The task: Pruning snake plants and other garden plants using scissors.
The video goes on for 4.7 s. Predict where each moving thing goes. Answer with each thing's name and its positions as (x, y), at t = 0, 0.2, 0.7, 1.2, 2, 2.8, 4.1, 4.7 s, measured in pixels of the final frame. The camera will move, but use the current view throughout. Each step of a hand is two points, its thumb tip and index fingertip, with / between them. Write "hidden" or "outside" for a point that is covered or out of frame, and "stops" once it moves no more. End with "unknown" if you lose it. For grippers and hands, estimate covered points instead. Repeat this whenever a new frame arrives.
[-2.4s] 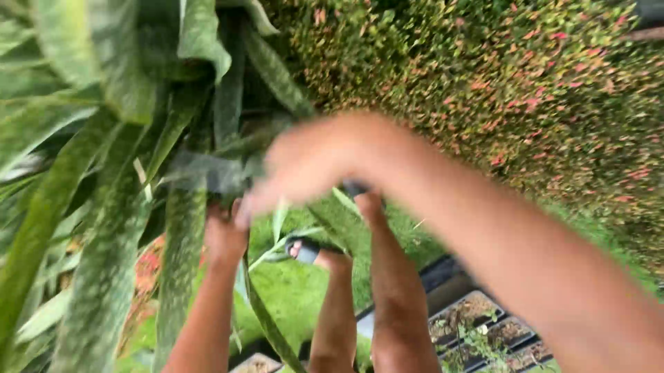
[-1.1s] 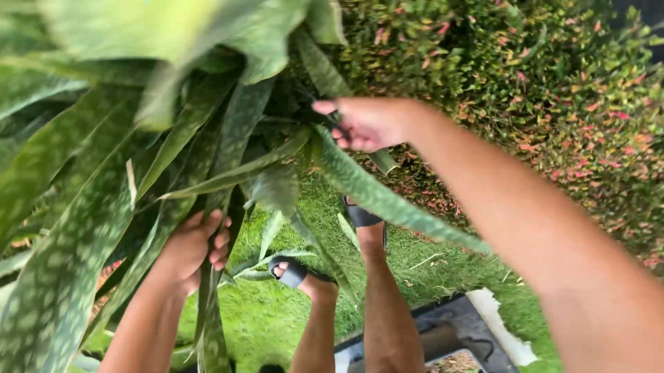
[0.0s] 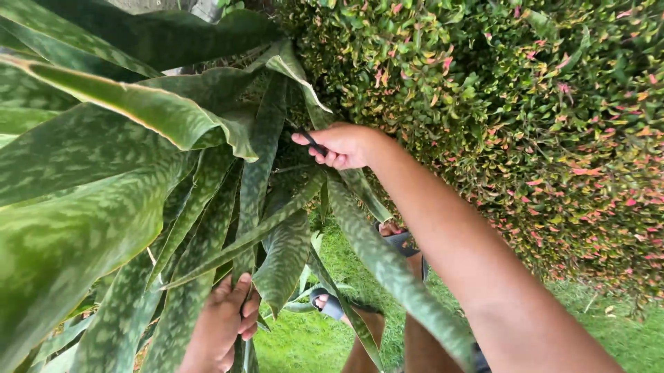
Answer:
black-handled scissors: (306, 138) (303, 138) (307, 140) (294, 128) (295, 130) (293, 126) (292, 120) (374, 161)
long dark snake plant leaf: (255, 186) (253, 187) (250, 188) (250, 186) (250, 190) (258, 205) (254, 208) (256, 231)
left hand: (246, 277)/(248, 292) (245, 278)/(247, 293) (231, 278)/(244, 289) (250, 299)/(249, 314) (268, 154)/(263, 155) (271, 159)/(266, 155) (268, 158)/(266, 154) (273, 209)/(260, 203)
right hand: (293, 137)/(316, 152) (292, 137)/(315, 151) (299, 140)/(319, 160) (287, 131)/(309, 149) (286, 130)/(299, 148) (286, 125)/(293, 142) (282, 124)/(300, 141) (369, 191)/(387, 210)

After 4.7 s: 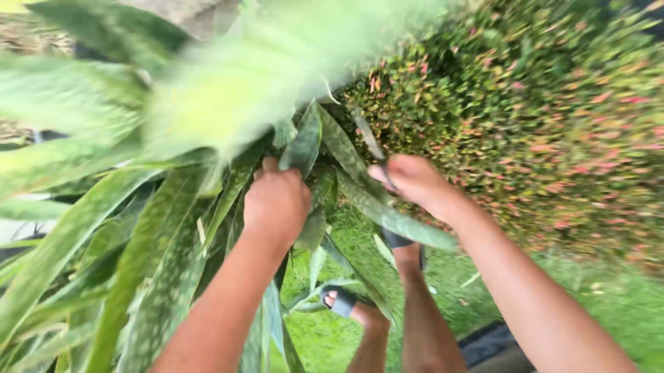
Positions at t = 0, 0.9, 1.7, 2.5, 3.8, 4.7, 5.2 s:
black-handled scissors: (373, 147) outside outside outside outside hidden hidden
long dark snake plant leaf: (282, 212) outside hidden hidden (288, 296) stops
left hand: (299, 188)/(288, 185) outside outside outside outside outside outside
right hand: (372, 169)/(386, 185) outside outside outside outside unknown

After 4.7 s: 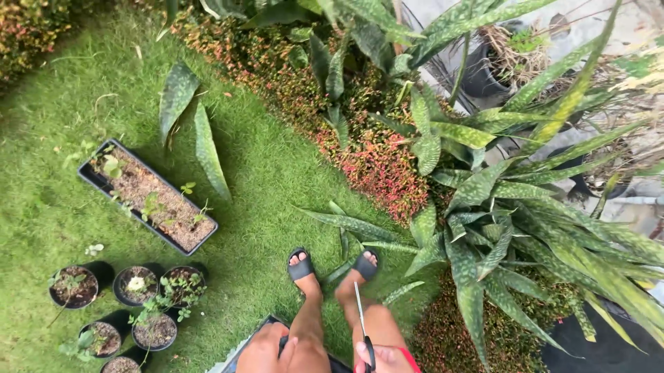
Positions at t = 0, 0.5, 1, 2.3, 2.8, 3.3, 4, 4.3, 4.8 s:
black-handled scissors: hidden hidden (375, 265) (292, 191) hidden hidden (422, 158) (435, 167) (431, 162)
left hand: (294, 339)/(286, 331) (363, 301)/(356, 288) (294, 238)/(287, 231) (219, 190)/(214, 191) (371, 108)/(362, 120) (458, 124)/(438, 138) (453, 150)/(439, 150) (410, 178)/(412, 175) (370, 129)/(362, 115)

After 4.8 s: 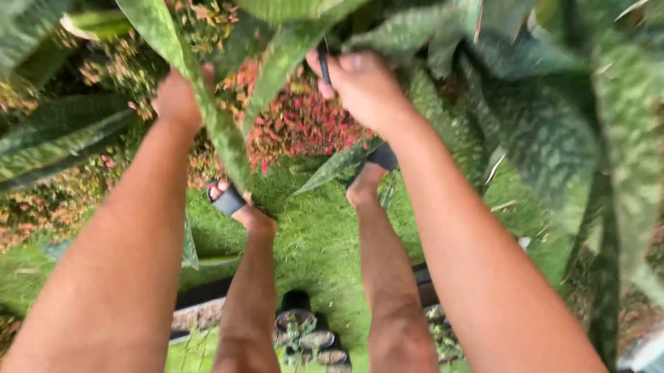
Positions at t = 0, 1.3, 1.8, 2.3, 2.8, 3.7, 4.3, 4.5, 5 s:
black-handled scissors: (324, 62) (262, 75) (251, 63) (242, 41) (294, 146) (372, 303) (444, 341) (434, 344) outside
short dark snake plant leaf: (237, 50) (255, 49) (258, 48) (270, 60) (264, 127) (298, 259) (342, 261) (330, 255) (352, 226)
left hand: (213, 71)/(180, 69) (192, 74)/(190, 75) (197, 77)/(199, 78) (209, 89)/(209, 92) (198, 119)/(198, 133) (282, 319)/(276, 303) (386, 351)/(372, 337) (373, 348)/(360, 334) outside
right hand: (310, 53)/(321, 89) (294, 123)/(290, 131) (273, 89)/(287, 102) (276, 83)/(275, 86) (268, 134)/(274, 154) (367, 321)/(373, 333) (435, 352)/(439, 369) (427, 355)/(432, 372) outside

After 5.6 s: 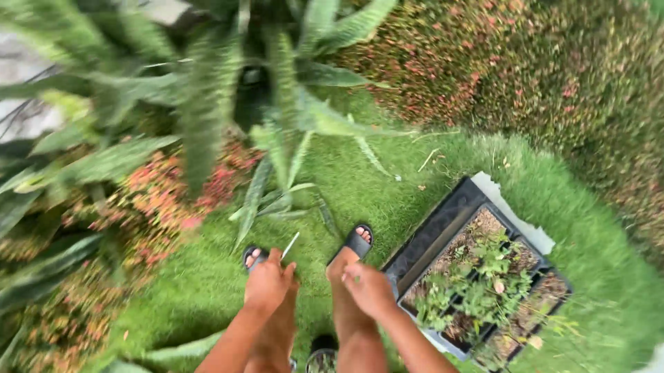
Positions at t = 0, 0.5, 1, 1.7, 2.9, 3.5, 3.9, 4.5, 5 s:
black-handled scissors: (286, 251) (270, 205) (260, 176) (287, 201) (297, 205) hidden hidden hidden outside
long dark snake plant leaf: (253, 199) (253, 199) (268, 175) (289, 200) (299, 204) hidden hidden hidden hidden
narrow pale snake plant leaf: (368, 152) (368, 152) (365, 154) (355, 200) hidden hidden hidden hidden hidden
bunch of snake plant leaves: (282, 197) (282, 197) (282, 197) (282, 197) (326, 224) (334, 241) (237, 327) outside outside
left hand: (294, 263)/(284, 262) (284, 197)/(266, 183) (265, 193)/(256, 182) (288, 213)/(279, 188) (304, 219)/(298, 212) (303, 222)/(305, 236) (195, 347)/(234, 335) outside outside
right hand: (344, 277)/(347, 270) (363, 168)/(377, 151) (368, 170)/(370, 167) (341, 215)/(348, 212) (322, 230)/(320, 223) (326, 262)/(326, 246) (257, 356)/(258, 348) outside outside

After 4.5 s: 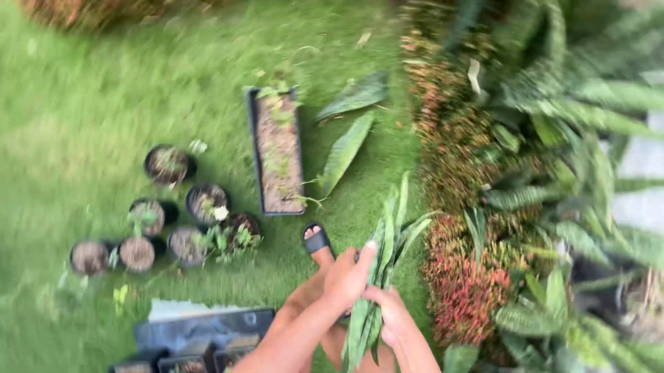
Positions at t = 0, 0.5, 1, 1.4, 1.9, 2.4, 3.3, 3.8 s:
black-handled scissors: hidden (315, 219) (340, 230) (349, 229) (358, 247) (359, 241) (341, 214) (174, 121)
bunch of snake plant leaves: (380, 269) (351, 133) (344, 137) (351, 134) (352, 130) (347, 99) (355, 65) outside
left hand: (345, 278)/(349, 281) (327, 221)/(325, 230) (351, 228)/(345, 231) (350, 225)/(345, 231) (362, 249)/(354, 254) (365, 244)/(358, 249) (351, 215)/(346, 219) (191, 133)/(169, 93)
right hand: (364, 297)/(358, 288) (349, 161)/(351, 159) (346, 146)/(357, 146) (348, 148)/(361, 144) (350, 144)/(365, 143) (356, 128)/(359, 122) (365, 91)/(382, 75) (213, 124)/(215, 85)

